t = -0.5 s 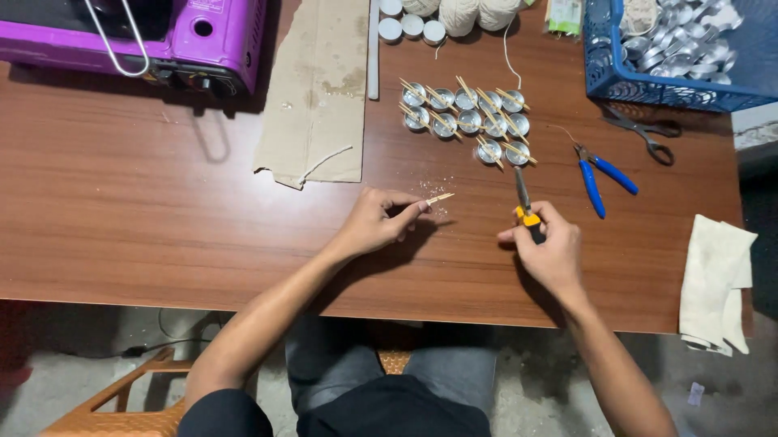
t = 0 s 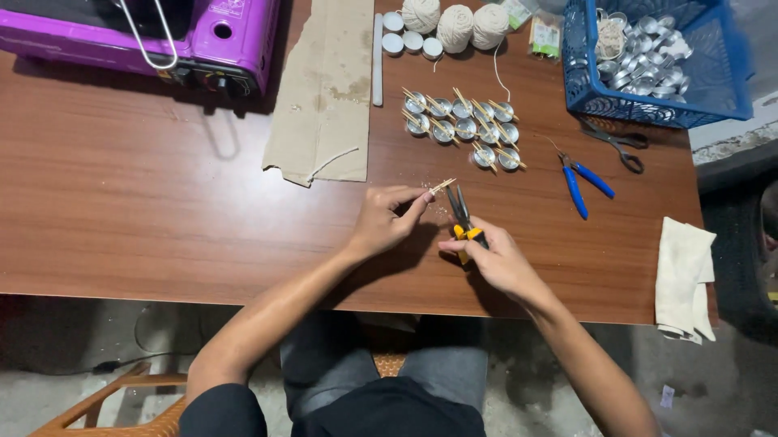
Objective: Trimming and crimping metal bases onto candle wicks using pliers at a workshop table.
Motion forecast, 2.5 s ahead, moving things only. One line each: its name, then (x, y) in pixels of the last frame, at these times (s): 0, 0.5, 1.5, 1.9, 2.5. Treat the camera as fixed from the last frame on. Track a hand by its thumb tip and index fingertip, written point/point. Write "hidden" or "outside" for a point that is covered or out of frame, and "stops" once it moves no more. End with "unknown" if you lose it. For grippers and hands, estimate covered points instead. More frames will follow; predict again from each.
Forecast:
yellow and black needle-nose pliers: (464, 228) (457, 229) (457, 233) (453, 234) (506, 202)
right hand: (459, 245)/(443, 220) (458, 249)/(437, 229) (438, 253)/(447, 255) (429, 242)/(436, 252) (475, 210)/(480, 191)

